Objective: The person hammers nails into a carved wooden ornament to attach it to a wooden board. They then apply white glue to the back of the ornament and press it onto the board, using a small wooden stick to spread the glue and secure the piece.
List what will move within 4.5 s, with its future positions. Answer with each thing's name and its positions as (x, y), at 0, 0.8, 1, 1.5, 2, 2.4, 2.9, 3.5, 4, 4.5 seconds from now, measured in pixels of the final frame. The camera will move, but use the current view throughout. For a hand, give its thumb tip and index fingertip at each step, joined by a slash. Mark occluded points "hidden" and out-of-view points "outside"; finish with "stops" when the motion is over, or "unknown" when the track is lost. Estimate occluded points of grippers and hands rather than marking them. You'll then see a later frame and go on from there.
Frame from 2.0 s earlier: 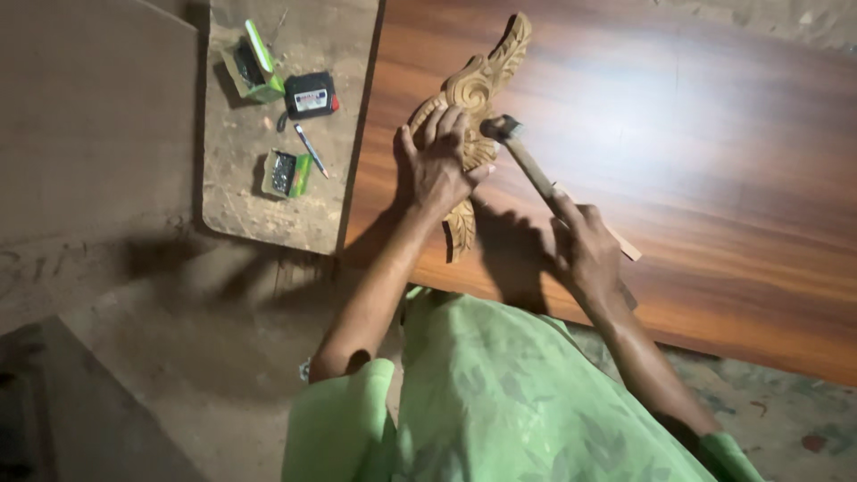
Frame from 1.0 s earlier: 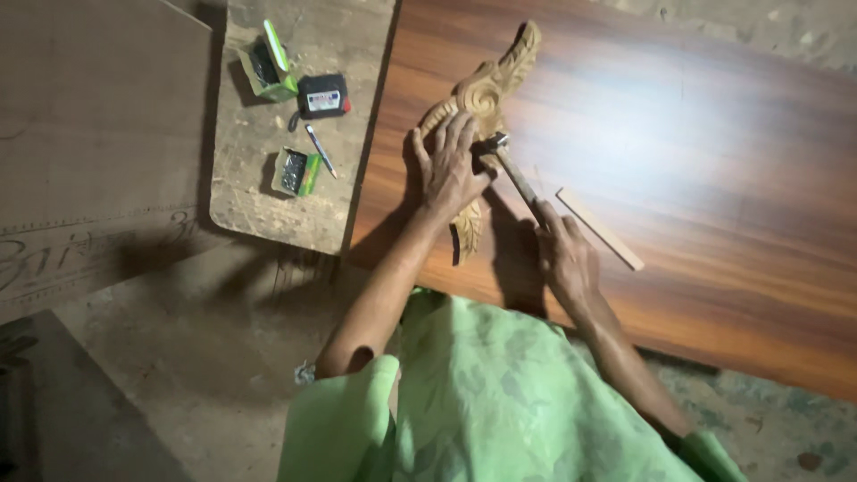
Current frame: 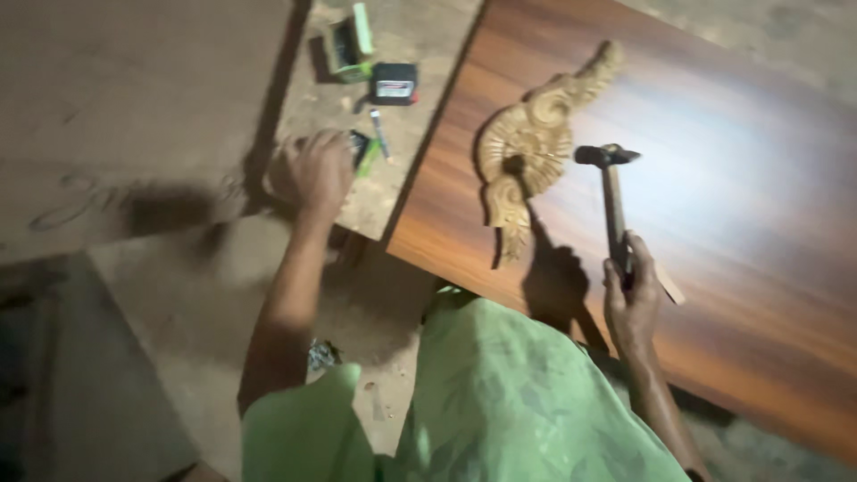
carved wooden ornament: (528, 147) (528, 147) (528, 147) (528, 147) (528, 149) (531, 153) (530, 153) (527, 151) (536, 152) (556, 137)
hammer with wooden handle: (615, 217) (624, 220) (622, 222) (614, 220) (604, 214) (560, 199) (558, 193) (607, 208) (649, 188) (694, 216)
small metal nail: hidden hidden (476, 133) (505, 137) (505, 140) (502, 141) (502, 140) hidden hidden hidden
left hand: (345, 149)/(349, 144) (421, 145)/(428, 133) (463, 138)/(471, 129) (497, 141)/(498, 134) (497, 142)/(499, 137) (485, 143)/(494, 135) (485, 144)/(495, 135) (485, 146)/(486, 122) (521, 152)/(498, 107) (569, 170)/(543, 95)
right hand: (608, 265)/(632, 237) (615, 264)/(640, 238) (614, 265)/(641, 239) (606, 262)/(631, 239) (597, 257)/(622, 231) (567, 234)/(569, 201) (568, 235)/(570, 200) (595, 227)/(602, 213) (650, 228)/(664, 201) (678, 239)/(709, 211)

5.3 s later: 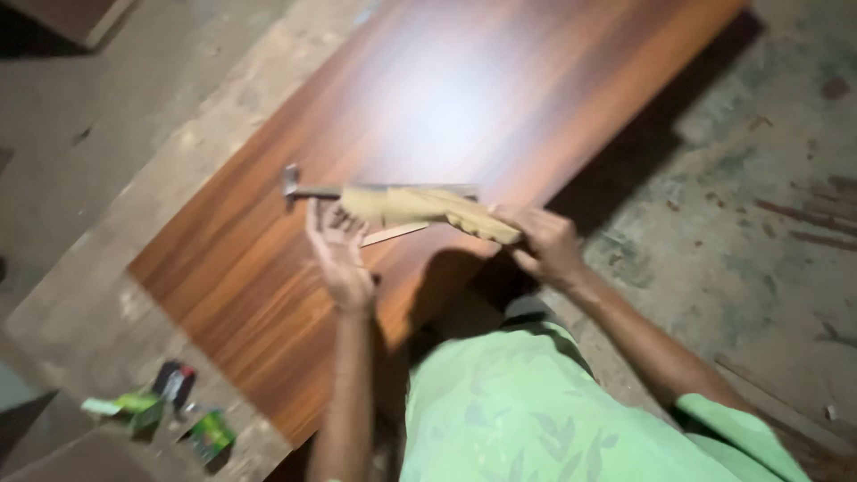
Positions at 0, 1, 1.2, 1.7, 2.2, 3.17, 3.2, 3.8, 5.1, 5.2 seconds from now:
carved wooden ornament: (418, 209) outside outside outside outside outside outside outside outside outside
left hand: (340, 225)/(315, 196) outside outside outside outside outside outside outside outside outside
right hand: (511, 235)/(494, 212) outside outside outside outside outside outside outside outside outside

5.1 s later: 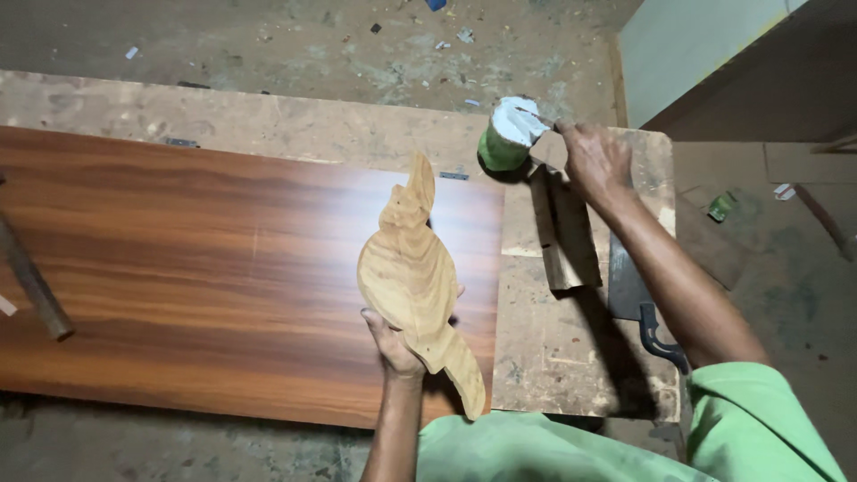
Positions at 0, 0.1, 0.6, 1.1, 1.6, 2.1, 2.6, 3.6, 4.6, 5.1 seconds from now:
carved wooden ornament: (410, 278) (413, 280) (419, 289) (424, 293) (435, 265) (443, 277) (443, 281) (446, 291) (443, 298) (441, 301)
thin glue spreading stick: (544, 120) (543, 120) (547, 110) (544, 137) (460, 272) (461, 261) (461, 286) (526, 197) (531, 190) (551, 187)
left hand: (361, 312)/(400, 259) (361, 314)/(397, 262) (367, 317)/(403, 273) (375, 328)/(408, 276) (391, 293)/(430, 257) (397, 300)/(428, 264) (392, 308)/(428, 268) (390, 319)/(428, 273) (386, 328)/(425, 281) (379, 327)/(417, 280)
right hand: (585, 144)/(566, 128) (585, 134)/(563, 124) (588, 104)/(562, 106) (576, 147)/(559, 139) (509, 282)/(490, 264) (506, 278)/(492, 262) (505, 292)/(490, 273) (566, 228)/(551, 205) (561, 212)/(552, 199) (579, 223)/(570, 203)

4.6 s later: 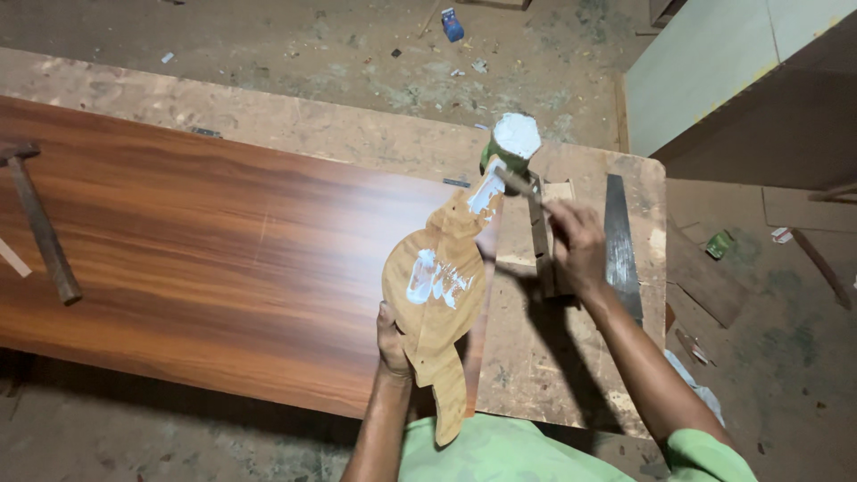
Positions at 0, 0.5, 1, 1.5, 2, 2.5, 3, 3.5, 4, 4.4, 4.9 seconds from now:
carved wooden ornament: (437, 285) (434, 288) (434, 288) (436, 283) (438, 284) (436, 276) (428, 259) (438, 259) (432, 269) (423, 254) (414, 253)
thin glue spreading stick: (525, 189) (543, 186) (532, 194) (532, 214) (517, 214) (495, 253) (470, 299) (476, 292) (514, 267) (497, 289) (496, 296)
left hand: (380, 306)/(421, 270) (374, 306)/(413, 269) (377, 309)/(416, 272) (380, 306)/(420, 266) (381, 304)/(423, 264) (376, 294)/(414, 260) (372, 278)/(412, 246) (370, 274)/(425, 248) (366, 277)/(415, 249) (358, 267)/(406, 237) (348, 266)/(400, 234)
right hand: (554, 217)/(547, 203) (571, 228)/(563, 208) (568, 224)/(558, 199) (566, 235)/(550, 220) (552, 237)/(533, 214) (539, 272)/(523, 254) (527, 304)/(502, 292) (517, 295)/(497, 287) (557, 278)/(535, 263) (540, 292)/(516, 285) (539, 295)/(521, 285)

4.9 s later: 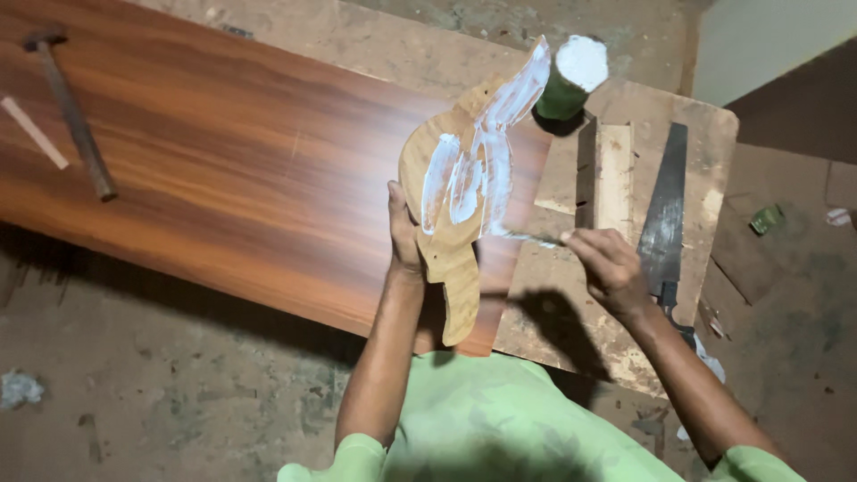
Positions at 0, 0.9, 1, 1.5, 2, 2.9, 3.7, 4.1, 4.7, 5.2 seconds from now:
carved wooden ornament: (458, 181) (443, 174) (427, 192) (430, 195) (441, 188) (468, 155) (481, 142) (469, 128) (466, 141) (449, 146)
thin glue spreading stick: (534, 238) (571, 148) (628, 87) (621, 43) (605, 88) (520, 180) (512, 242) (521, 245) (519, 198) (531, 233)
left hand: (388, 185)/(444, 158) (371, 194)/(418, 165) (361, 203)/(406, 171) (370, 208)/(412, 177) (386, 192)/(428, 168) (406, 157)/(456, 136) (417, 137)/(466, 121) (407, 130)/(452, 108) (400, 140)/(449, 118) (385, 152)/(428, 128)
right hand: (579, 243)/(563, 229) (613, 196)/(597, 176) (677, 135)/(662, 108) (664, 63)/(641, 51) (640, 109)/(629, 107) (562, 208)/(553, 190) (565, 247)/(548, 236) (566, 261)/(554, 248) (559, 217)/(544, 204) (571, 242)/(557, 229)

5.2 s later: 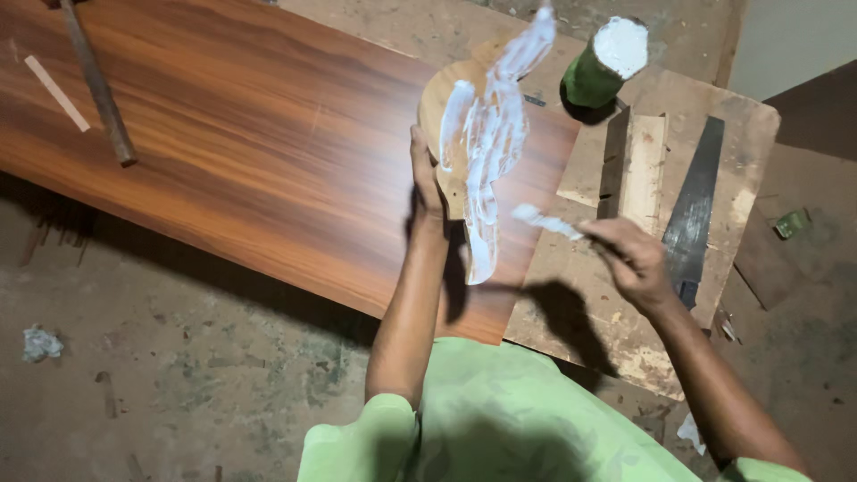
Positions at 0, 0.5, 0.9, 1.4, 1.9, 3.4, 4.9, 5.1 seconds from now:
carved wooden ornament: (475, 130) (420, 211) (457, 227) (454, 228) (439, 217) (482, 215) (474, 221) (476, 223)
thin glue spreading stick: (554, 225) (610, 150) (676, 62) (620, 55) (654, 76) (548, 243) (491, 263) (486, 267)
left hand: (411, 134)/(456, 110) (399, 235)/(387, 212) (393, 251)/(393, 238) (400, 157)/(419, 140) (346, 196)/(344, 174) (391, 238)/(374, 224) (405, 245)/(387, 224) (411, 249)/(395, 227)
right hand: (595, 237)/(582, 222) (635, 190)/(629, 171) (715, 105)/(701, 75) (648, 56)/(641, 58) (686, 81)/(678, 74) (572, 268)/(569, 252) (516, 302)/(517, 282) (510, 306)/(509, 283)

